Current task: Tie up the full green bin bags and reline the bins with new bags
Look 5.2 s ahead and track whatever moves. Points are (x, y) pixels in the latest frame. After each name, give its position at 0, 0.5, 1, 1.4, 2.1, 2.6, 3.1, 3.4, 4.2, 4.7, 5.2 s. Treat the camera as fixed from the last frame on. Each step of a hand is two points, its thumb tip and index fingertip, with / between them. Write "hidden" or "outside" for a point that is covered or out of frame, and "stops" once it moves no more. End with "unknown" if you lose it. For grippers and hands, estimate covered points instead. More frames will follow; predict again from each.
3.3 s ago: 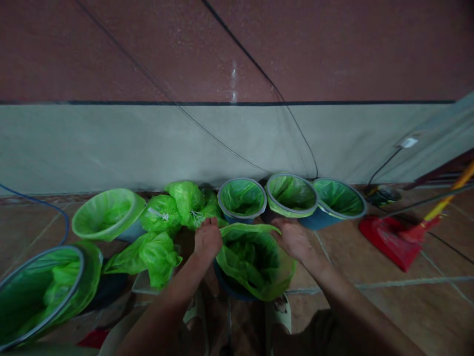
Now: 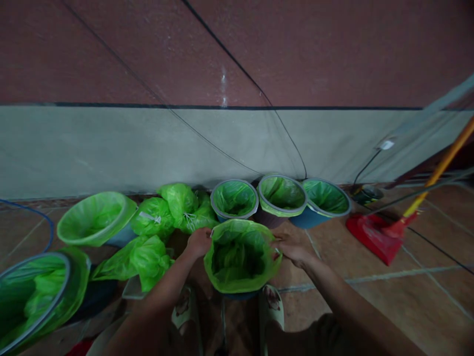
green drawstring bin bag: (241, 257) (240, 257) (243, 254) (240, 251) (240, 251) (236, 258) (234, 265) (236, 263) (240, 274) (236, 265) (233, 263)
left hand: (212, 237)/(214, 237) (213, 244)/(217, 240) (210, 246)/(216, 241) (209, 240)/(213, 238) (214, 238)/(221, 232) (223, 218)/(226, 203) (243, 225)/(249, 212) (242, 236)/(250, 232) (259, 264)/(261, 269) (247, 233)/(245, 246) (238, 227)/(240, 237)
right hand: (270, 245)/(264, 238) (272, 249)/(266, 232) (280, 249)/(268, 240) (273, 236)/(270, 225) (266, 233)/(264, 223) (279, 214)/(273, 201) (230, 235)/(230, 236) (246, 219)/(243, 228) (264, 210)/(255, 200) (250, 227)/(247, 219) (249, 239)/(251, 244)

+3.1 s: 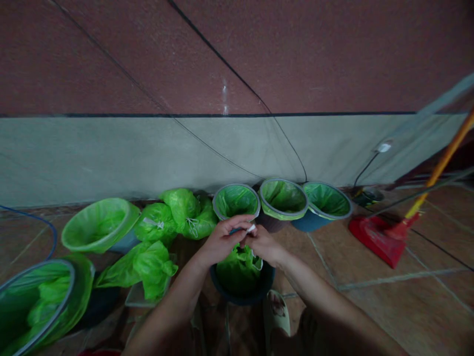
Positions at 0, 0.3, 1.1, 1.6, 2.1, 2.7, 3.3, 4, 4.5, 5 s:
green drawstring bin bag: (239, 269) (241, 267) (246, 278) (240, 269) (237, 267) (240, 271) (238, 267) (239, 267) (236, 267) (240, 269)
left hand: (248, 230)/(253, 216) (246, 240)/(254, 236) (263, 268)/(265, 273) (251, 237)/(249, 250) (242, 231)/(244, 241) (249, 249)/(253, 249) (241, 232)/(248, 231) (235, 241)/(240, 247) (238, 235)/(236, 244) (253, 243)/(250, 246)
right hand: (235, 239)/(235, 240) (250, 224)/(247, 232) (268, 214)/(258, 204) (253, 231)/(250, 223) (252, 243)/(255, 248) (249, 233)/(241, 234) (243, 238)/(240, 238) (264, 230)/(263, 233) (261, 234)/(258, 237) (246, 234)/(246, 237)

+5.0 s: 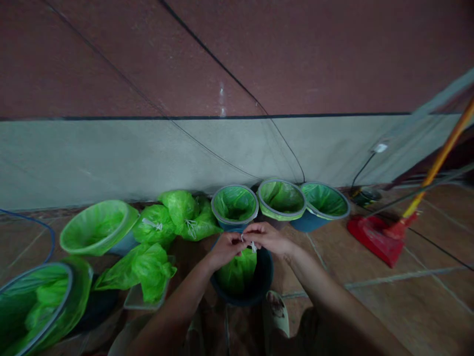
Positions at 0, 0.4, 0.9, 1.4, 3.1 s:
green drawstring bin bag: (237, 270) (236, 270) (235, 269) (239, 271) (239, 257)
left hand: (250, 244)/(247, 247) (245, 235)/(245, 244) (243, 243)/(243, 241) (243, 237)/(244, 234) (240, 243)/(242, 244)
right hand: (243, 234)/(243, 237) (242, 236)/(245, 243) (249, 250)/(247, 252) (243, 242)/(241, 244) (242, 226)/(242, 216)

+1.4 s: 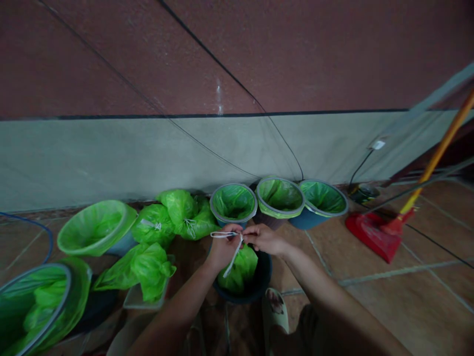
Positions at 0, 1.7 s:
green drawstring bin bag: (238, 269) (238, 255)
left hand: (242, 235)/(243, 232) (238, 241)/(241, 242)
right hand: (242, 240)/(240, 243) (240, 224)/(240, 214)

